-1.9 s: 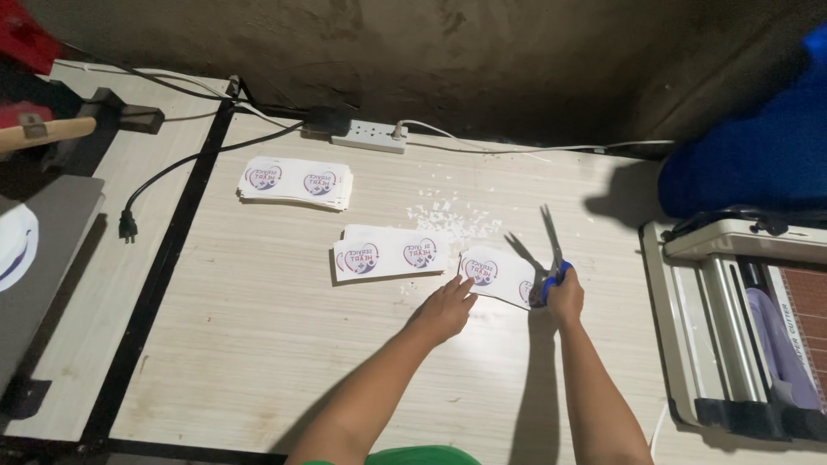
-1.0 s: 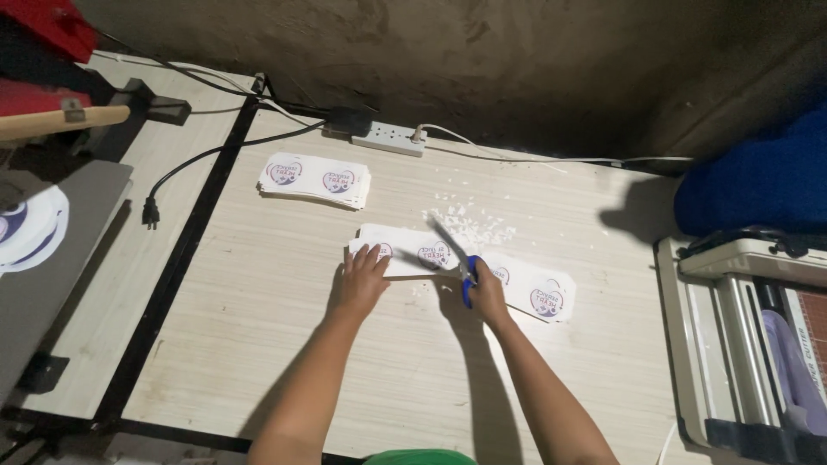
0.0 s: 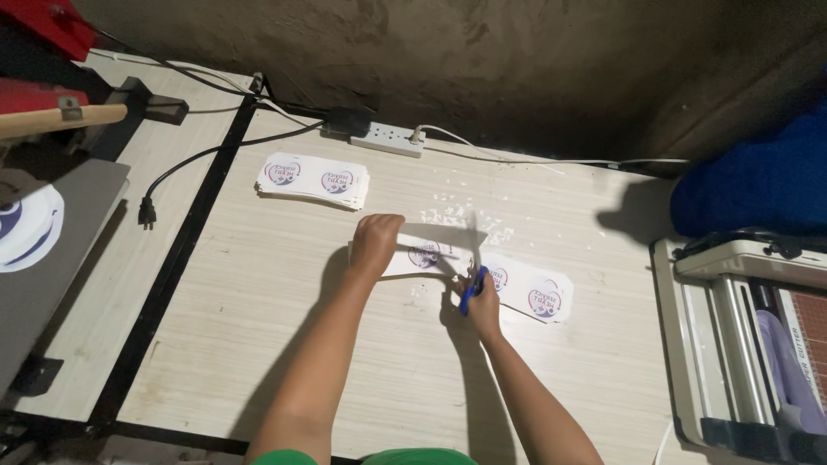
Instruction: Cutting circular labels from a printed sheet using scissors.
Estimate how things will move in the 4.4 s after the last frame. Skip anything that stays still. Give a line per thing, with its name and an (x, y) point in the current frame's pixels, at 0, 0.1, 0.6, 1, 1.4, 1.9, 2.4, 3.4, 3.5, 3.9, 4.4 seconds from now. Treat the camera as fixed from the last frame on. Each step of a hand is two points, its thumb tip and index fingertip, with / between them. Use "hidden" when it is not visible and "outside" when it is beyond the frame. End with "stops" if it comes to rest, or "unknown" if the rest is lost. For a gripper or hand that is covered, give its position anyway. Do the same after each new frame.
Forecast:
blue-handled scissors: (476, 262) (487, 263) (497, 255) (493, 253) (481, 277) (480, 277) (486, 274) (486, 270) (486, 269) (506, 237) (514, 226)
white sheet with two round logos: (429, 235) (433, 233) (430, 261) (415, 254) (410, 250) (410, 250) (429, 269) (435, 277) (435, 276) (448, 284) (442, 218)
left hand: (394, 224)/(401, 218) (403, 229)/(410, 223) (404, 286)/(399, 274) (411, 262)/(420, 261) (404, 258)/(411, 259) (405, 257)/(411, 259) (416, 261)/(417, 260) (423, 266)/(423, 267) (423, 265)/(424, 265) (441, 268)/(442, 262) (442, 235)/(447, 244)
right hand: (459, 282)/(469, 273) (464, 275)/(466, 274) (471, 275)/(481, 269) (467, 273)/(475, 271) (491, 313)/(477, 311) (486, 313)/(482, 311) (494, 311)/(489, 311) (488, 303)/(490, 304) (487, 303)/(493, 304) (486, 262)/(491, 258) (485, 240)/(486, 237)

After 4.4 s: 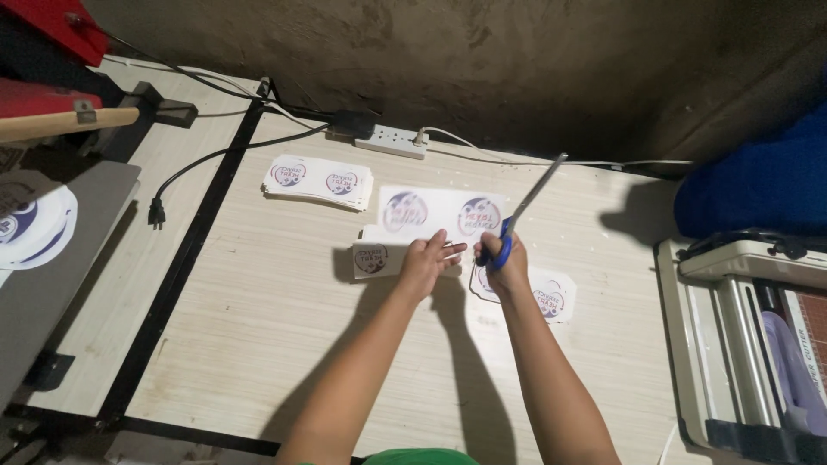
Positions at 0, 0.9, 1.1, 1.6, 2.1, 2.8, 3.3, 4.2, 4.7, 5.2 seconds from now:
blue-handled scissors: (513, 221) (498, 258) (498, 257) (502, 257) (502, 255) (499, 250) (507, 225) (596, 289) (587, 287) (459, 244)
white sheet with two round logos: (442, 213) (430, 213) (430, 211) (444, 241) (447, 240) (452, 243) (448, 251) (526, 286) stops
left hand: (442, 229)/(447, 239) (427, 228)/(433, 240) (428, 227)/(434, 238) (429, 236)/(429, 224) (428, 233)/(430, 218) (433, 238)/(434, 223) (431, 243)/(434, 229) (461, 286)/(460, 279) (448, 291)/(449, 281) (392, 275)/(404, 259)
right hand: (485, 234)/(485, 232) (499, 286)/(495, 288) (499, 286)/(497, 289) (504, 286)/(497, 287) (504, 279)/(494, 284) (495, 271)/(492, 281) (492, 244)/(493, 245) (567, 298)/(575, 300) (565, 303)/(582, 301) (443, 262)/(451, 264)

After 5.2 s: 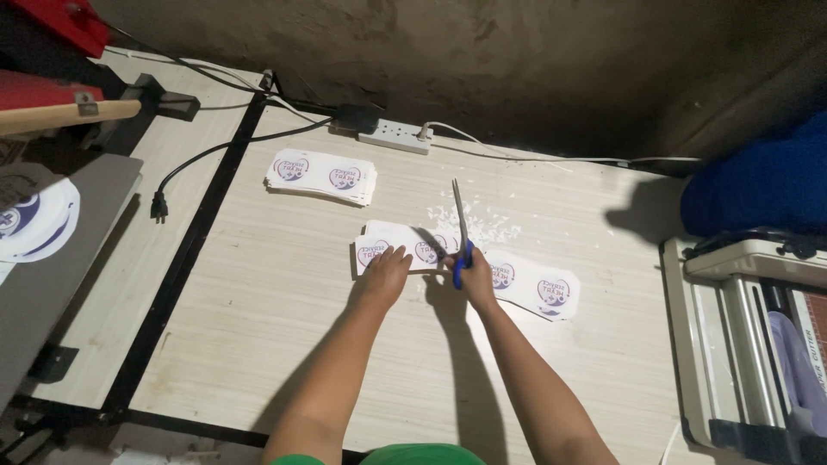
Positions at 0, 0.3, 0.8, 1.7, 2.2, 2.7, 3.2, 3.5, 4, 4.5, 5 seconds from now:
blue-handled scissors: (464, 239) (465, 234) (478, 245) (498, 256) (488, 261) (489, 262) (494, 259) (496, 257) (496, 252) (497, 252) (522, 226)
white sheet with two round logos: (404, 245) (404, 245) (410, 247) (415, 224) (417, 224) (417, 219) (422, 223) (435, 243) (441, 249) (443, 250) (461, 257)
left hand: (396, 270)/(408, 254) (393, 263)/(402, 257) (393, 269)/(405, 258) (414, 238)/(421, 250) (414, 236)/(422, 241) (415, 233)/(422, 239) (417, 238)/(417, 233) (420, 239)/(418, 226) (428, 243)/(426, 229) (428, 244)/(426, 230) (418, 230)/(444, 240)
right hand: (447, 257)/(455, 259) (446, 252)/(454, 254) (458, 252)/(461, 256) (490, 279)/(485, 277) (497, 293)/(480, 291) (494, 294)/(489, 292) (493, 291)/(492, 289) (498, 284)/(490, 287) (496, 278)/(490, 283) (493, 277)/(495, 284) (497, 247)/(503, 248)

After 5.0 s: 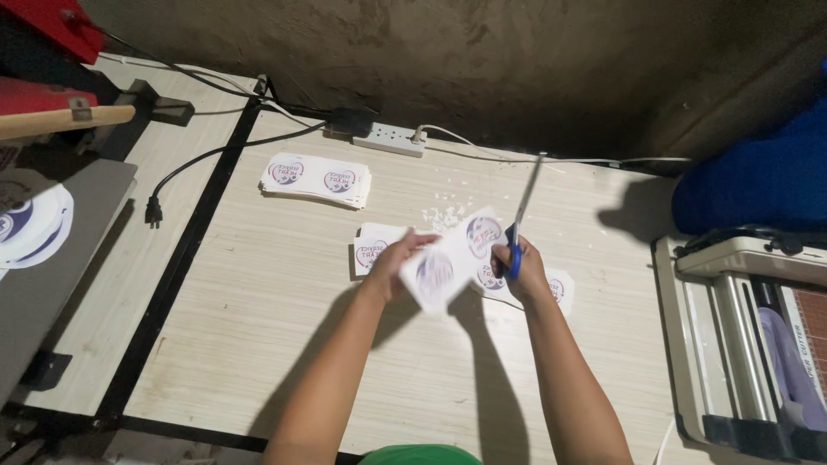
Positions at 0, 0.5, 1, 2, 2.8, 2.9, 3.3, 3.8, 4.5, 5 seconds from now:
blue-handled scissors: (517, 225) (502, 227) (488, 241) (490, 247) (497, 240) (496, 240) (494, 241) (494, 236) (593, 258) (585, 277)
white sheet with two round logos: (457, 256) (435, 224) (423, 208) (419, 209) (440, 248) (441, 250) (441, 251) (436, 255) (518, 256) (526, 282)
left hand: (414, 231)/(440, 240) (433, 237)/(432, 236) (420, 219)/(421, 221) (415, 221)/(415, 223) (432, 230)/(429, 245) (432, 231)/(426, 249) (433, 232)/(418, 251) (428, 236)/(418, 251) (463, 261)/(463, 251) (488, 299)/(486, 285)
right hand: (493, 246)/(498, 247) (483, 246)/(486, 247) (493, 271)/(484, 274) (492, 277)/(491, 280) (507, 271)/(492, 270) (506, 271)/(492, 270) (502, 273)/(492, 269) (493, 264)/(487, 262) (565, 267)/(572, 267) (572, 299)/(582, 294)

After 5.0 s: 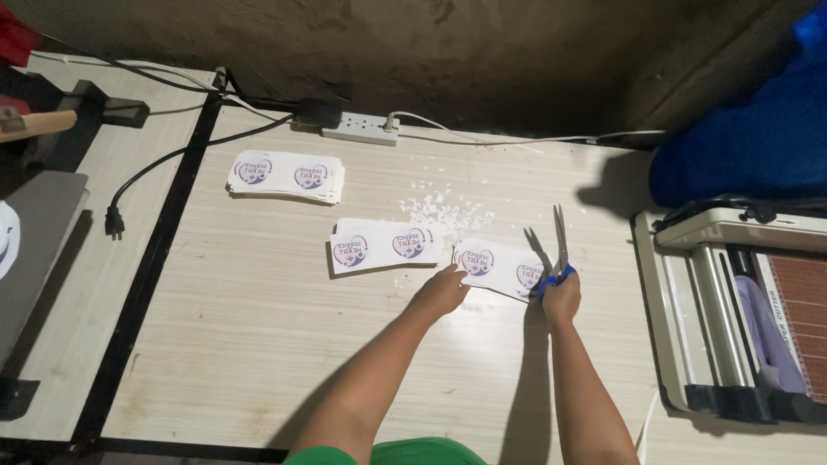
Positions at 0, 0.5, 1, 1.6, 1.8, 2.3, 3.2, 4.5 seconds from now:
blue-handled scissors: (563, 257) (515, 240) (443, 223) (438, 221) (454, 220) (474, 238) (461, 244) (474, 220)
white sheet with two round logos: (381, 245) (381, 245) (381, 245) (381, 245) (384, 230) (394, 209) (384, 206) (420, 226)
left hand: (468, 287)/(465, 273) (399, 271)/(397, 246) (379, 262)/(387, 250) (383, 261)/(388, 253) (400, 263)/(395, 260) (403, 226)/(414, 229) (390, 223)/(400, 227) (406, 234)/(410, 227)
right hand: (552, 280)/(562, 275) (502, 259)/(511, 244) (425, 243)/(435, 244) (429, 247)/(432, 244) (436, 240)/(441, 237) (463, 260)/(464, 254) (464, 276)/(462, 276) (476, 250)/(474, 251)

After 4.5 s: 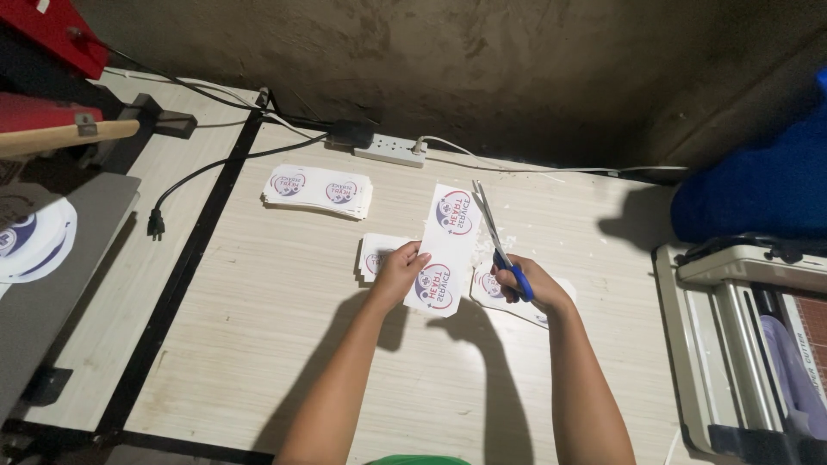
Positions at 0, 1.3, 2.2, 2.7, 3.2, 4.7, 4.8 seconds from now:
blue-handled scissors: (498, 245) (494, 248) (489, 262) (492, 267) (498, 248) (498, 257) (494, 259)
white sheet with two round logos: (443, 248) (435, 237) (421, 219) (425, 229) (447, 256) (441, 261) (437, 263)
left hand: (429, 255)/(433, 248) (430, 252)/(418, 244) (418, 236)/(416, 224) (413, 241)/(416, 227) (431, 257)/(438, 238) (428, 263)/(436, 249) (424, 266)/(431, 251)
right hand: (498, 275)/(495, 276) (469, 270)/(468, 265) (495, 295)/(483, 291) (490, 298)/(488, 296) (499, 279)/(492, 276) (495, 281)/(501, 286) (493, 279)/(496, 288)

